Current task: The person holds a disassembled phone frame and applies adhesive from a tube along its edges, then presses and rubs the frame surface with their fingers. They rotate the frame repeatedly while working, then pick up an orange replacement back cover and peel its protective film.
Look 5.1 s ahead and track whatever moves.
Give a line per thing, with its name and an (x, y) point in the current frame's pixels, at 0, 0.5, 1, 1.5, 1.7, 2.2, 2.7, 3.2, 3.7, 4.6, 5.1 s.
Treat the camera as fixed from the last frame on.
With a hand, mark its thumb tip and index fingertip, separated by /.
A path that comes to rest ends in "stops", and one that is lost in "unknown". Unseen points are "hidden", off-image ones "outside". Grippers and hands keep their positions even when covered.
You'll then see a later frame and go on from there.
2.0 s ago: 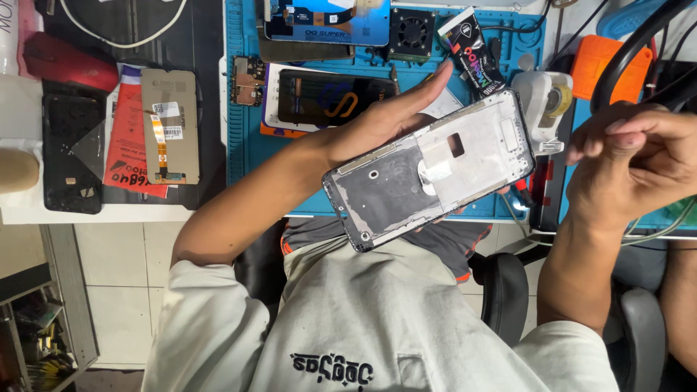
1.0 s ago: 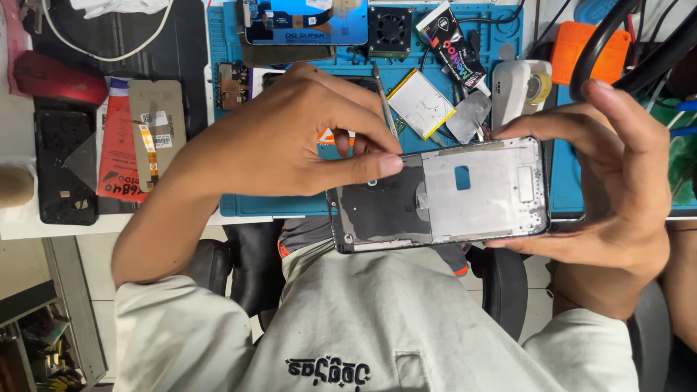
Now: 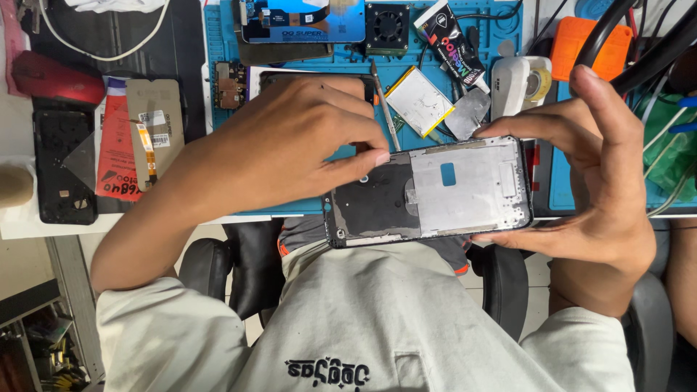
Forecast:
disassembled phone frame: (427, 193) (430, 191) (431, 189) (430, 191) (433, 192) (439, 185) (438, 183) (439, 189) (454, 183) (489, 165) (488, 166)
left hand: (376, 161)/(370, 153) (364, 167)/(359, 154) (361, 166)/(358, 154) (385, 163)/(377, 151) (388, 156)/(381, 146) (372, 159)/(371, 139) (377, 149)/(376, 138) (391, 99)/(393, 104) (364, 143)/(369, 145) (373, 239)/(368, 125) (367, 166)/(365, 117)
right hand: (476, 244)/(585, 72) (479, 243)/(592, 71) (479, 240)/(587, 63) (478, 239)/(585, 70) (481, 239)/(593, 63) (490, 228)/(612, 54) (486, 221)/(618, 70) (475, 222)/(624, 82) (494, 220)/(661, 78) (510, 197)/(632, 130) (510, 195)/(615, 124)

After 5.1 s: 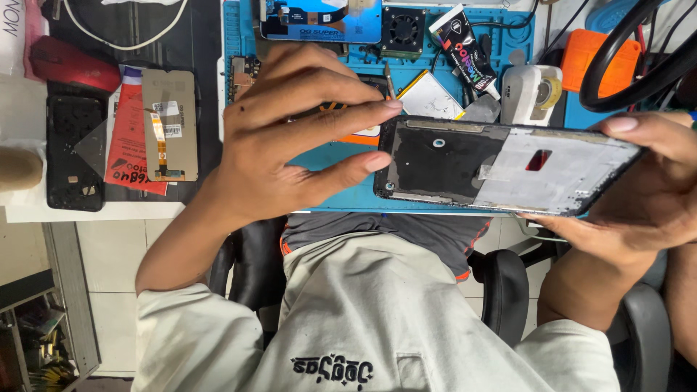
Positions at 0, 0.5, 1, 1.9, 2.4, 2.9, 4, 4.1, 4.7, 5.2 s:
disassembled phone frame: (502, 167) (500, 173) (498, 176) (501, 157) (499, 173) (495, 176) (389, 206) (387, 208) (379, 216) (373, 227)
left hand: (384, 160)/(387, 110) (380, 131)/(385, 104) (369, 122)/(378, 116) (297, 95)/(302, 96) (371, 128)/(385, 106) (382, 125)/(384, 97) (260, 267)/(411, 115) (269, 281)/(410, 121) (292, 348)/(394, 115) (363, 337)/(353, 107)
right hand: (519, 198)/(627, 131) (521, 198)/(649, 181) (525, 218)/(599, 195) (498, 187)/outside (508, 211)/(682, 148) (488, 206)/outside (437, 185)/(462, 185) (423, 185)/(448, 183) (402, 191)/(430, 175) (393, 194)/(420, 170)

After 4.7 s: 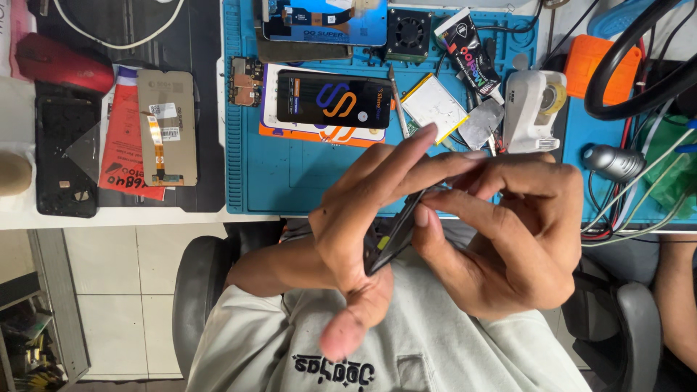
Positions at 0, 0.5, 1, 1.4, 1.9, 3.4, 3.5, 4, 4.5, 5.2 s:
left hand: (313, 369)/(414, 129) (388, 359)/(372, 120) (300, 321)/(358, 86) (322, 371)/(364, 107) (349, 359)/(346, 103) (305, 328)/(345, 116) (298, 335)/(347, 115) (270, 322)/(342, 104) (272, 323)/(343, 108) (285, 305)/(352, 103)
right hand: (416, 202)/(447, 188) (408, 205)/(437, 182) (427, 199)/(447, 181) (421, 198)/(444, 180) (427, 189)/(444, 177) (444, 190)/(434, 182) (446, 193)/(431, 185) (447, 204)/(438, 198) (439, 187)/(457, 189) (433, 185)/(450, 182)

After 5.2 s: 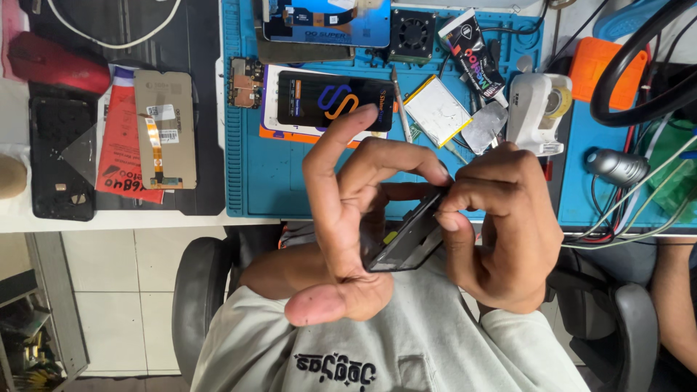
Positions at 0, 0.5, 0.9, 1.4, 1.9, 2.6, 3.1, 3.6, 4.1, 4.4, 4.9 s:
disassembled phone frame: (408, 234) (408, 230) (408, 218) (402, 202) (391, 212) (388, 220) (409, 249) (425, 248) (404, 249) (404, 245) (443, 251)
left hand: (291, 326)/(357, 110) (294, 302)/(366, 105) (306, 302)/(360, 101) (234, 195)/(358, 65) (239, 160)/(360, 74) (255, 178)/(367, 105) (246, 216)/(388, 146) (239, 199)/(379, 133) (180, 250)/(300, 158) (183, 262)/(296, 164) (256, 295)/(364, 178)
right hand: (438, 194)/(456, 194) (443, 191)/(456, 195) (439, 198)/(449, 199) (530, 226)/(554, 217) (514, 52)/(533, 52) (570, 58)/(564, 66) (558, 59)/(576, 80) (570, 64)/(579, 77) (582, 64)/(573, 74) (564, 64)/(564, 95) (507, 178)/(513, 169)

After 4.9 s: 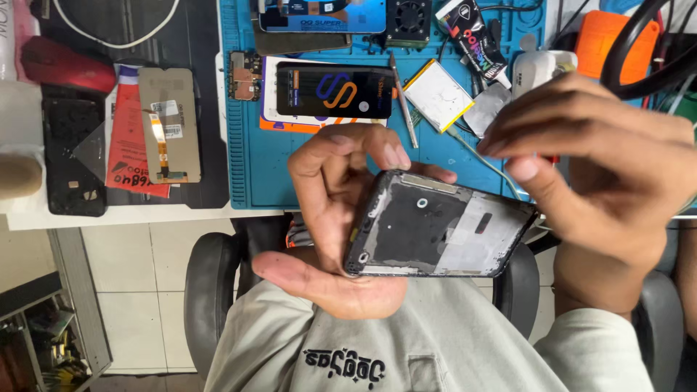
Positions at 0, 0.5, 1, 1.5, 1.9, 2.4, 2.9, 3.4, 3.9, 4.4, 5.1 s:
disassembled phone frame: (438, 226) (425, 228) (428, 205) (407, 194) (392, 202) (436, 199) (410, 195) (412, 111) (401, 108) (335, 117) (208, 166)
left hand: (251, 274)/(356, 156) (275, 283)/(374, 165) (229, 243)/(330, 124) (210, 256)/(287, 129) (192, 269)/(252, 142) (273, 287)/(248, 117) (338, 264)/(225, 146) (354, 173)/(293, 60) (387, 130)/(294, 58) (222, 170)/(213, 74) (121, 174)/(164, 112)
right hand: (502, 149)/(508, 139) (425, 174)/(443, 154) (535, 108)/(544, 97) (454, 266)/(572, 87) (444, 255)/(601, 104) (458, 236)/(683, 138) (445, 229)/(650, 151) (431, 193)/(594, 145) (417, 184)/(582, 165) (371, 199)/(483, 118) (361, 106)/(371, 65)

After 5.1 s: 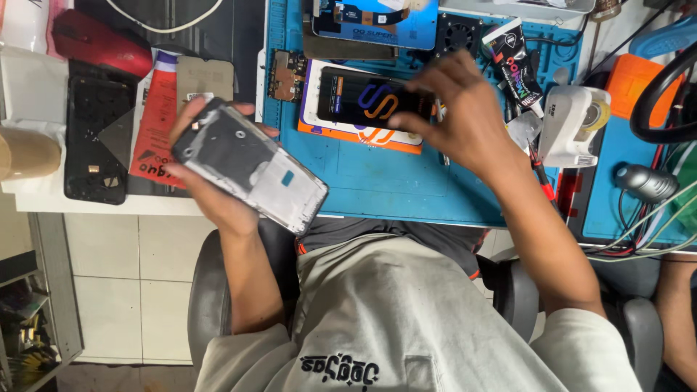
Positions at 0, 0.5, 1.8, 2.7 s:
disassembled phone frame: (249, 166) (306, 177) (404, 195) (415, 190)
replacement screen with orange back: (376, 100) (379, 94) (655, 172) (566, 210)
left hand: (164, 167)/(207, 106) (257, 108)/(305, 106) (418, 233)/(373, 160) (431, 200)/(446, 182)
right hand: (400, 119)/(416, 81) (401, 129)/(408, 38) (588, 143)/(659, 128) (557, 210)/(602, 207)

